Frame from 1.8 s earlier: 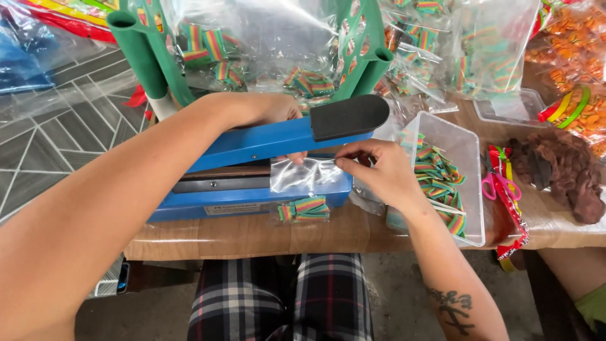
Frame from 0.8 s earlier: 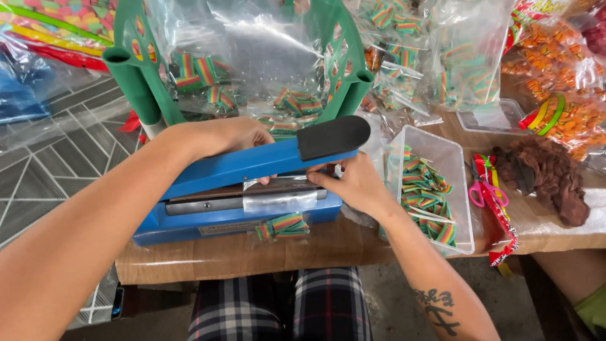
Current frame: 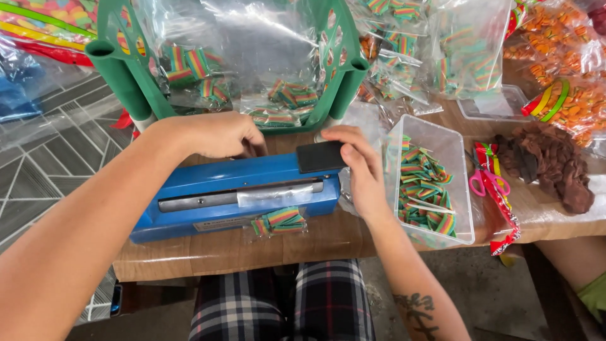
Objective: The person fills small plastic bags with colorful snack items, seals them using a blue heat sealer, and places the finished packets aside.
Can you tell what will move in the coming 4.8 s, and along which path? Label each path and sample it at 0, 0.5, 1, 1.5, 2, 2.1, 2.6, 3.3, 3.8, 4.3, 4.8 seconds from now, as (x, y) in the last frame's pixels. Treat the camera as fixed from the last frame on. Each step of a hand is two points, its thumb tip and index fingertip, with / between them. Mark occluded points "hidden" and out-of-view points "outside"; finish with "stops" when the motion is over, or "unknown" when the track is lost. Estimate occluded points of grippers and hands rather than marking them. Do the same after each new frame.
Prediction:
small clear bag of rainbow candy: (276, 208) (262, 233) stops
left hand: (251, 159)/(268, 171) (255, 159)/(270, 170) (371, 145)/(348, 155) (363, 143)/(343, 155) (362, 144)/(345, 159) (362, 144)/(346, 159) (360, 145)/(345, 158) (362, 142)/(346, 156) (365, 145)/(346, 156) stops
right hand: (345, 143)/(324, 137) (354, 155)/(328, 147) (359, 159)/(342, 141) (354, 156)/(334, 143) (357, 155)/(343, 136) (357, 155)/(343, 134) (358, 156)/(348, 134) (361, 155)/(352, 131) stops

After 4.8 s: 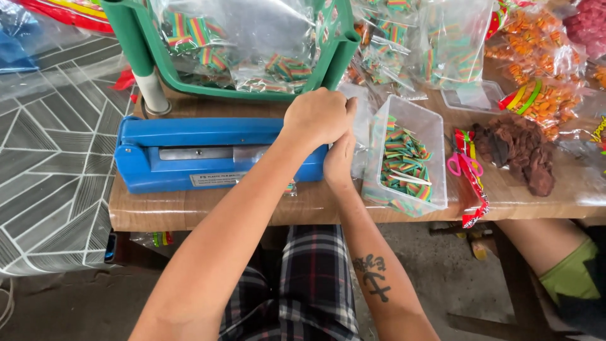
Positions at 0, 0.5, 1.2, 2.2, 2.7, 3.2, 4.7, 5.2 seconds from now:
blue heat sealer: (227, 150) (227, 147) (231, 138) stops
small clear bag of rainbow candy: hidden hidden hidden hidden hidden hidden (335, 240) (325, 221)
white plastic tweezers: (409, 178) (409, 178) (409, 178) (409, 178) (409, 178) (409, 178) (414, 178) (409, 143)
left hand: (353, 106)/(337, 120) (302, 286)/(318, 266) (210, 316)/(212, 284) outside (227, 5)/(223, 6) unknown
right hand: (348, 117)/(339, 95) (345, 116)/(322, 108) (266, 172)/(278, 134) (319, 163)/(315, 151) (342, 163)/(340, 151) (340, 161)/(336, 152) (409, 185)/(412, 174) (419, 145)/(415, 141)

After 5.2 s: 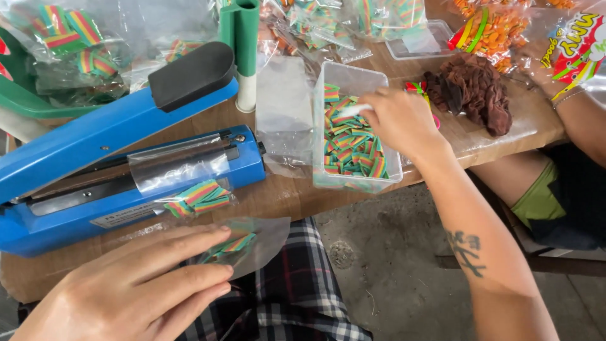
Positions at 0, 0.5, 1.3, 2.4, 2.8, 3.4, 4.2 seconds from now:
small clear bag of rainbow candy: (244, 246) (240, 248) (255, 236) (284, 149) (279, 146) (277, 147) (286, 149)
white plastic tweezers: (353, 111) (355, 92) (342, 86) (349, 118) (358, 89) (335, 99) (378, 96)
left hand: (221, 291)/(223, 278) (217, 291)/(220, 277) (239, 274)/(242, 263) (300, 173)/(303, 171) (291, 156)/(293, 155) (292, 161)/(292, 163) (304, 157)/(310, 154)
right hand: (363, 112)/(359, 107) (381, 100)/(367, 92) (359, 81)/(352, 82) (367, 106)/(356, 103) (368, 93)/(361, 80) (352, 90)/(341, 98) (387, 96)/(379, 85)

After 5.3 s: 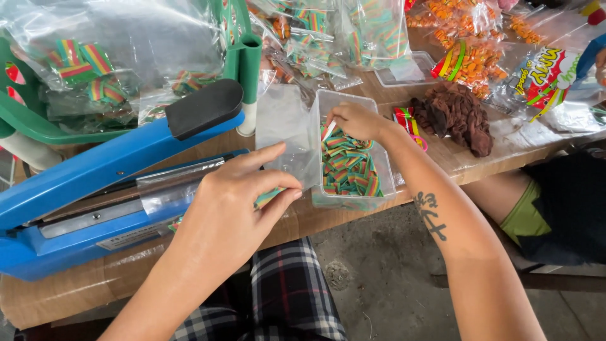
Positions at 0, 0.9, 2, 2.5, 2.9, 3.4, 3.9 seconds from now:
small clear bag of rainbow candy: (172, 197) (172, 197) (172, 197) (179, 201) (185, 220) (344, 40) hidden
small clear bag of rainbow candy: (289, 175) (310, 169) (237, 204) (117, 317) (138, 309) (138, 304) (181, 242)
white plastic tweezers: (329, 130) (369, 107) (339, 147) stops
left hand: (294, 191)/(297, 191) (325, 183)/(328, 184) (216, 224)/(221, 220) outside outside (114, 286)/(110, 294) (122, 188)/(116, 217)
right hand: (335, 118)/(328, 126) (378, 104)/(370, 97) (337, 148)/(329, 135) (214, 156)/(217, 161) (246, 189)/(249, 198) (418, 42)/(398, 34) (244, 213)/(217, 196)

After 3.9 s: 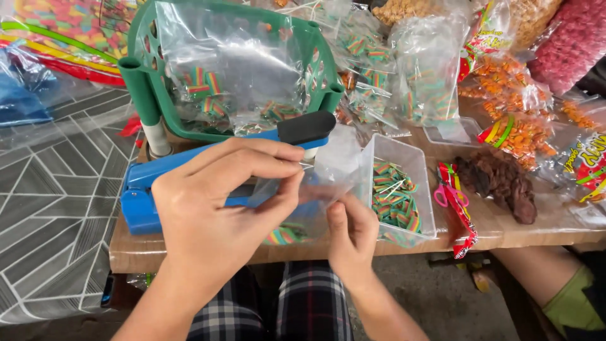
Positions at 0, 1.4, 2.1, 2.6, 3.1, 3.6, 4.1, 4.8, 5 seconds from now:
blue heat sealer: (223, 175) (223, 175) (223, 175) (223, 175) (223, 175) (223, 175) (234, 182) (231, 189) (232, 192)
small clear bag of rainbow candy: (298, 210) (283, 205) (264, 201) (266, 201) (264, 200) (268, 201) (268, 200) (267, 208) (259, 212)
left hand: (293, 161)/(293, 175) (266, 225)/(265, 205) (245, 188)/(224, 182) (253, 167)/(261, 167) (261, 187)/(256, 174) (259, 187)/(259, 177) (260, 190)/(260, 182) (252, 173)/(261, 174) (254, 168)/(261, 169)
right hand: (337, 203)/(308, 193) (319, 219)/(320, 203) (289, 181)/(288, 184) (291, 178)/(286, 177) (288, 175)/(287, 173) (288, 174)/(290, 172) (305, 168)/(313, 117) (331, 161)/(312, 155) (334, 162)/(313, 154)

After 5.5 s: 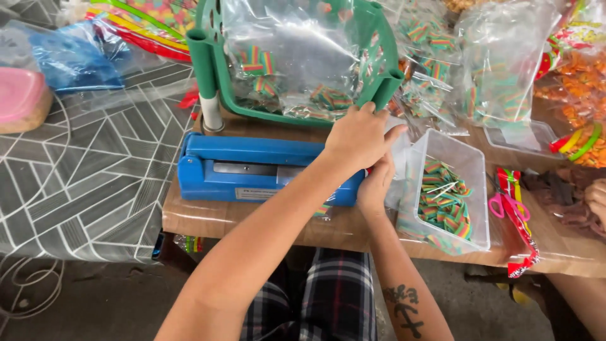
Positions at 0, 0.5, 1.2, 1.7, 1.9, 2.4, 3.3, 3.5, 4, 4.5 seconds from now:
blue heat sealer: (273, 166) (274, 169) (287, 159) (276, 160) (278, 161) (276, 161) (274, 158) (273, 158) (274, 163) (275, 165)
left hand: (404, 129)/(379, 124) (405, 131)/(384, 126) (216, 340)/(219, 304) (215, 331)/(212, 289) (215, 329)/(211, 289) stops

